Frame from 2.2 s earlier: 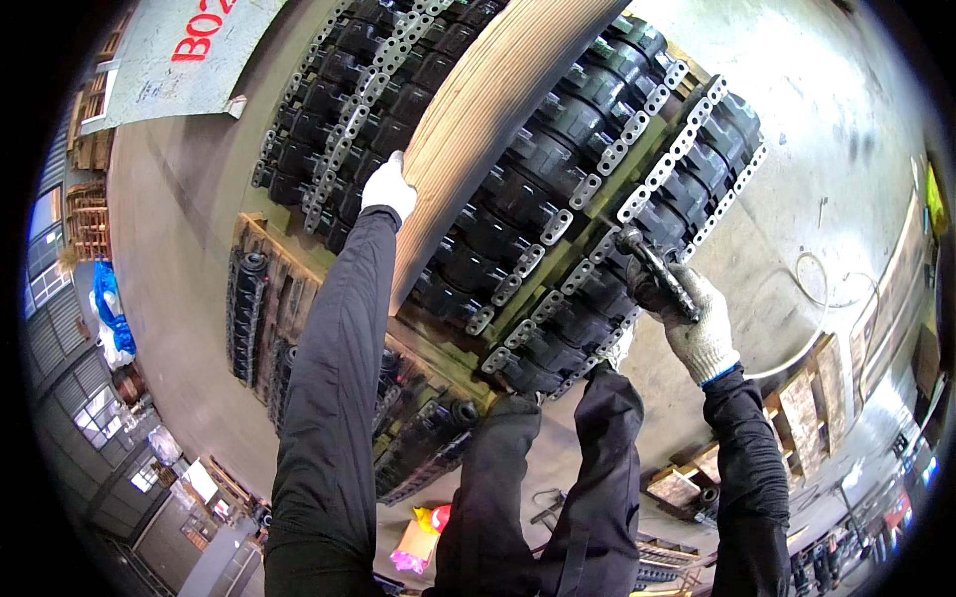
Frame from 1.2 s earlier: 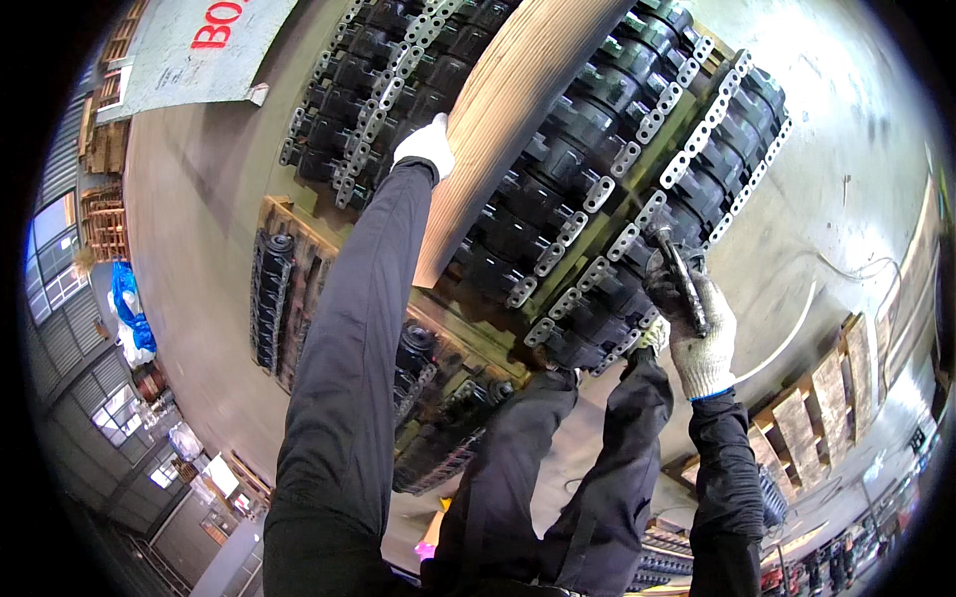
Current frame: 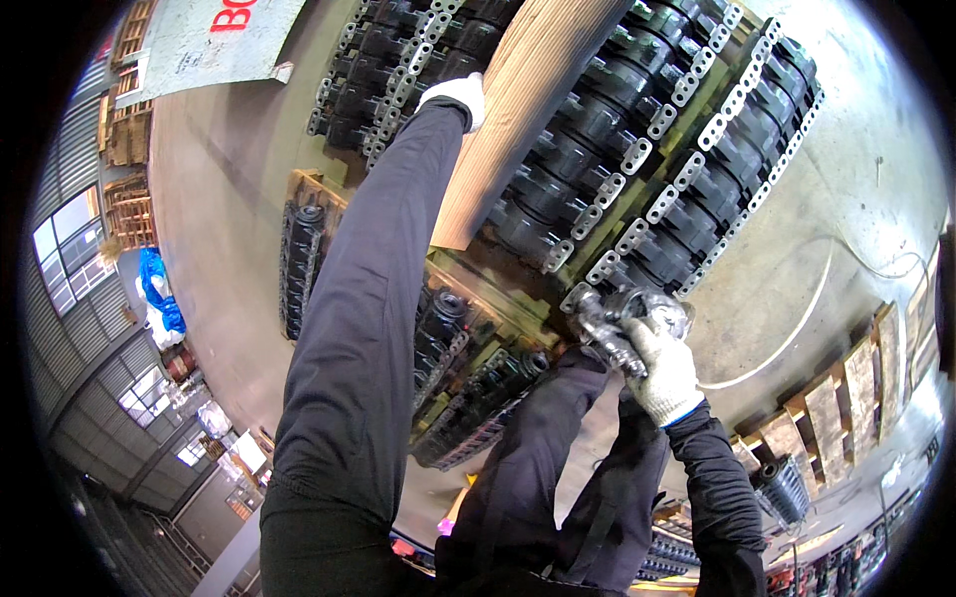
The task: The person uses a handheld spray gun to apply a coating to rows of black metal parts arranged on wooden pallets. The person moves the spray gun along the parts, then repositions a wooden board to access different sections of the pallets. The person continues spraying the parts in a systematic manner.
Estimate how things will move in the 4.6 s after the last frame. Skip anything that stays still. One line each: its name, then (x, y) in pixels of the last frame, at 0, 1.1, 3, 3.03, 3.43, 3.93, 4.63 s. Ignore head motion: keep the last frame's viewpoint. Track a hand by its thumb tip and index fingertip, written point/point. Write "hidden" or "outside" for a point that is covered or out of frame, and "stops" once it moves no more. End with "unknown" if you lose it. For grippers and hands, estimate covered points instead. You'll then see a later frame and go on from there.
long paint-stained brown board: (526, 63) (529, 70) (554, 38) (553, 36) (558, 27) (227, 105) (566, 313)
black spray gun: (620, 325) (628, 321) (784, 116) (792, 107) (783, 130) (855, 239) (852, 276)
left hand: (472, 96)/(469, 83) (473, 95)/(468, 83) (465, 117)/(461, 106) (464, 120)/(459, 107) (475, 124)/(462, 119) (348, 210)/(340, 206) (673, 328)/(674, 299)
right hand: (633, 359)/(630, 324) (637, 351)/(634, 319) (788, 139)/(787, 116) (796, 127)/(794, 108) (803, 154)/(801, 119) (863, 266)/(865, 238) (878, 265)/(854, 251)

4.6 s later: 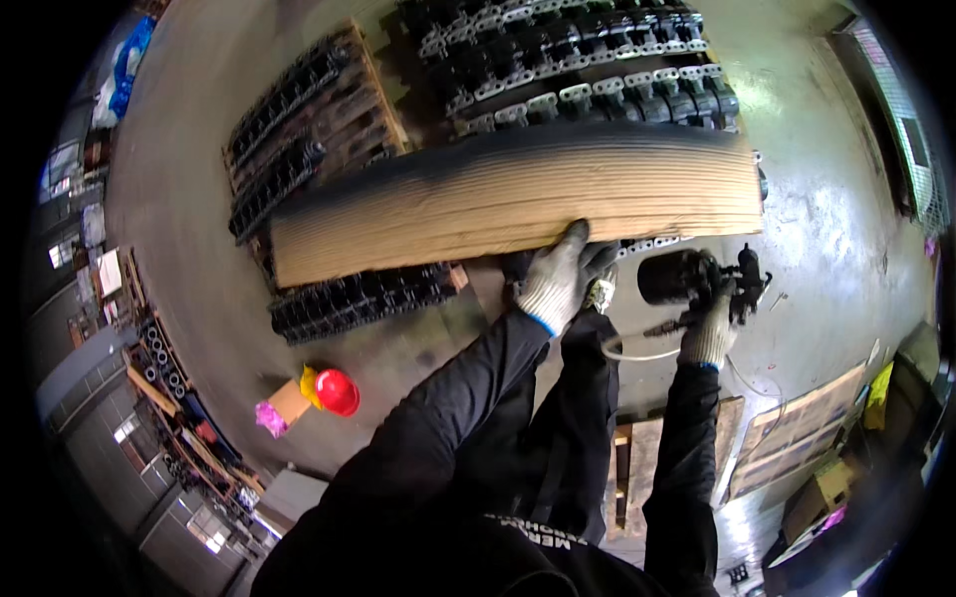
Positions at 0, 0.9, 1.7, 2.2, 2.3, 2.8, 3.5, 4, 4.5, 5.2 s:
long paint-stained brown board: (523, 188) (597, 238) (616, 189) (620, 188) (620, 184) (611, 187) (608, 183) (611, 185) (619, 182) (619, 180)
black spray gun: (710, 284) (752, 281) (738, 314) (734, 302) (734, 299) (735, 300) (732, 296) (737, 290) (760, 211) (755, 201)
left hand: (583, 226)/(587, 220) (571, 273)/(574, 270) (610, 208)/(610, 211) (610, 201)/(611, 205) (610, 199)/(612, 203) (613, 197)/(611, 197) (613, 195)/(612, 196) (612, 196)/(613, 195) (607, 197)/(610, 200) (607, 199)/(607, 202)
right hand: (731, 280)/(717, 273) (781, 273)/(762, 274) (748, 318)/(753, 314) (744, 309)/(747, 304) (746, 304)/(748, 301) (745, 307)/(747, 307) (743, 301)/(745, 300) (746, 295)/(743, 305) (770, 210)/(767, 216) (765, 193)/(763, 194)

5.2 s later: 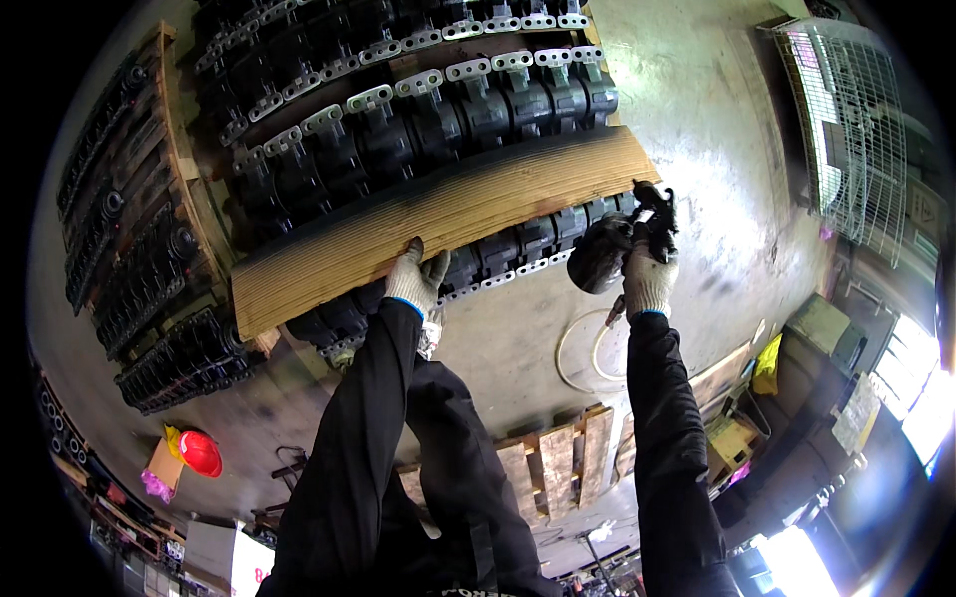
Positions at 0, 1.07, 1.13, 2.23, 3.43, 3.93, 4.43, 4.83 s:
long paint-stained brown board: (436, 209) (435, 211) (432, 212) (424, 215) (413, 217) (405, 213) stops
black spray gun: (627, 239) (590, 268) (588, 271) (527, 296) (465, 305) (434, 299) (387, 302) (383, 300)
left hand: (418, 238)/(421, 239) (419, 236)/(423, 235) (419, 236)/(424, 235) (425, 233)/(431, 231) (433, 227)/(438, 226) stops
right hand: (644, 230)/(640, 228) (603, 269)/(602, 261) (602, 271)/(602, 261) (539, 309)/(540, 291) (473, 322)/(472, 303) (451, 316)/(439, 294) (408, 319)/(391, 299) (403, 324)/(387, 294)

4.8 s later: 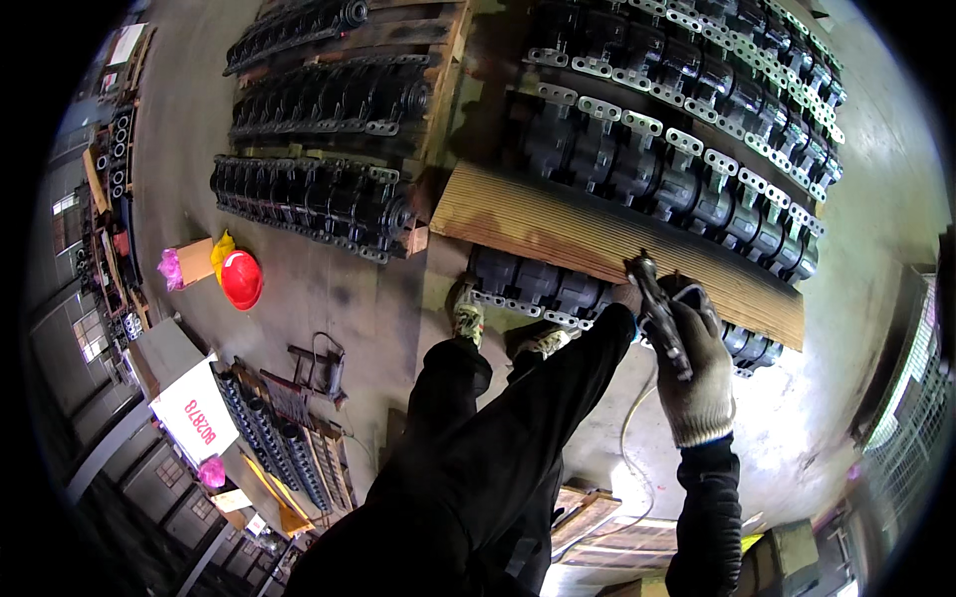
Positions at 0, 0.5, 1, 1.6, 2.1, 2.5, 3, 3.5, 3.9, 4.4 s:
long paint-stained brown board: (627, 243) (595, 300) (330, 259) (199, 292) (74, 217) hidden hidden hidden hidden hidden
black spray gun: (665, 310) (633, 518) (520, 583) (489, 566) (485, 552) (468, 565) (504, 551) (583, 538) (581, 532) (563, 522)
left hand: (640, 269)/(649, 271) (584, 328)/(589, 321) (266, 302)/(280, 295) (185, 335)/(193, 322) (75, 264)/(88, 236) unknown
right hand: (666, 339)/(673, 309) (632, 530)/(640, 513) (527, 586)/(533, 577) (487, 567)/(503, 561) (481, 560)/(500, 556) (463, 572)/(472, 570) (492, 556)/(507, 552) (583, 547)/(597, 538) (582, 542)/(598, 534) (558, 535)/(575, 530)

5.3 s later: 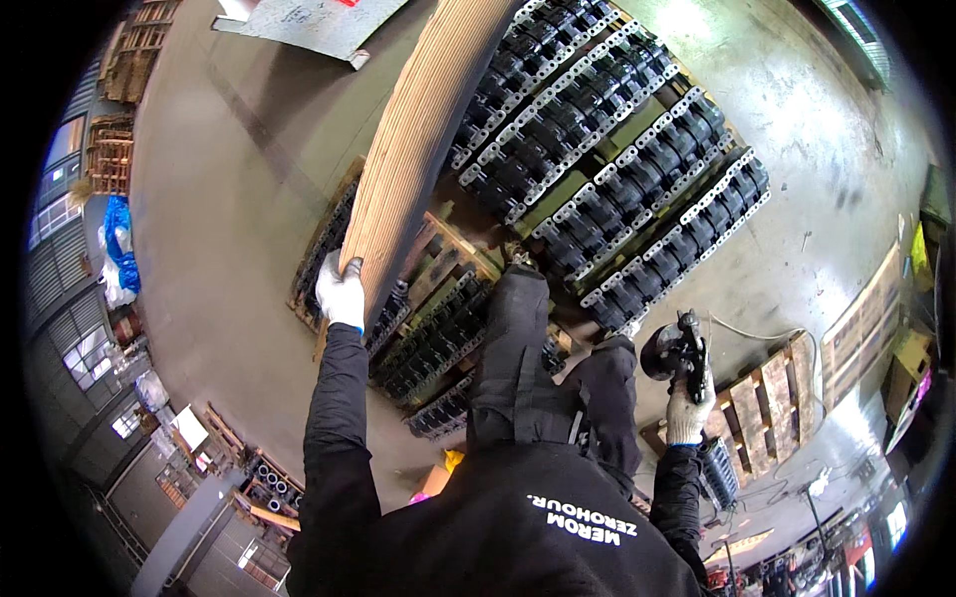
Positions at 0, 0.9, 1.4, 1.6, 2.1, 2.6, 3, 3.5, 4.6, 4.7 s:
long paint-stained brown board: (411, 146) (419, 146) (475, 101) (489, 102) (473, 131) (476, 131) (502, 96) (526, 89) stops
black spray gun: (678, 352) (691, 373) (665, 333) (659, 324) (657, 330) (666, 334) (652, 324) (646, 301) (643, 289) (642, 288)
left hand: (355, 261)/(347, 255) (365, 223)/(358, 216) (413, 160)/(405, 153) (441, 135)/(431, 129) (446, 140)/(440, 134) (449, 138)/(443, 131) (452, 123)/(447, 115) (481, 113)/(479, 108) stops
right hand: (682, 372)/(691, 358) (695, 388)/(702, 379) (665, 350)/(674, 336) (655, 341)/(665, 327) (660, 349)/(668, 338) (666, 358)/(676, 345) (652, 341)/(659, 326) (641, 314)/(653, 304) (644, 302)/(652, 290) (644, 300)/(652, 290)

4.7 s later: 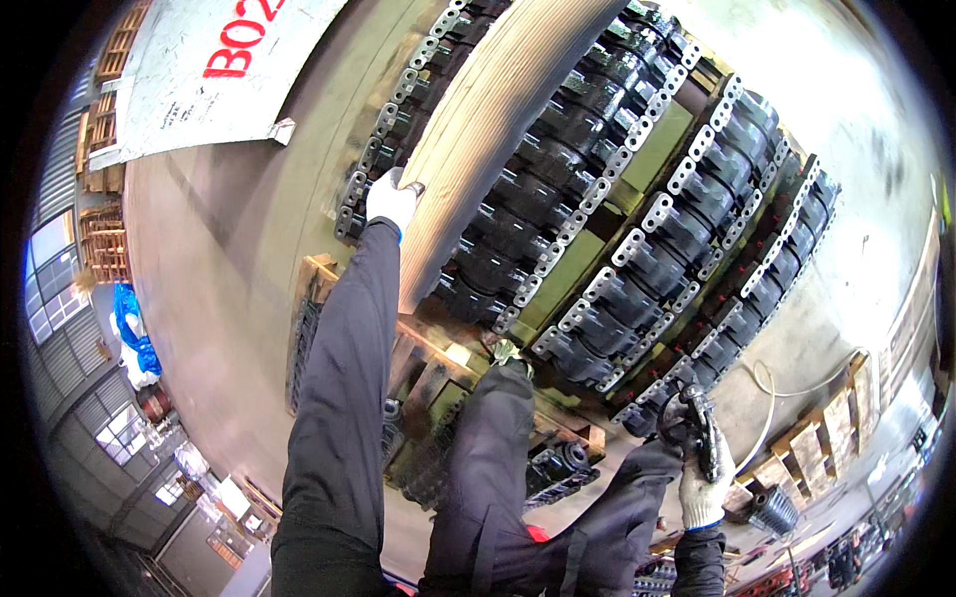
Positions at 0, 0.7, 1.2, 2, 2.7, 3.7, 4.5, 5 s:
long paint-stained brown board: (476, 122) (475, 128) (483, 131) (493, 113) stops
black spray gun: (692, 425) (686, 414) (692, 405) (724, 114) (731, 88) (729, 127) (725, 136) (703, 176)
left hand: (420, 185)/(415, 175) (420, 180)/(406, 165) (424, 179)/(410, 162) (431, 196)/(411, 152) stops
right hand: (695, 444)/(706, 425) (692, 435)/(701, 418) (691, 430)/(700, 410) (728, 84)/(755, 105) (723, 66)/(752, 83) (738, 117)/(743, 112) (727, 136)/(729, 125) (708, 174)/(709, 156)

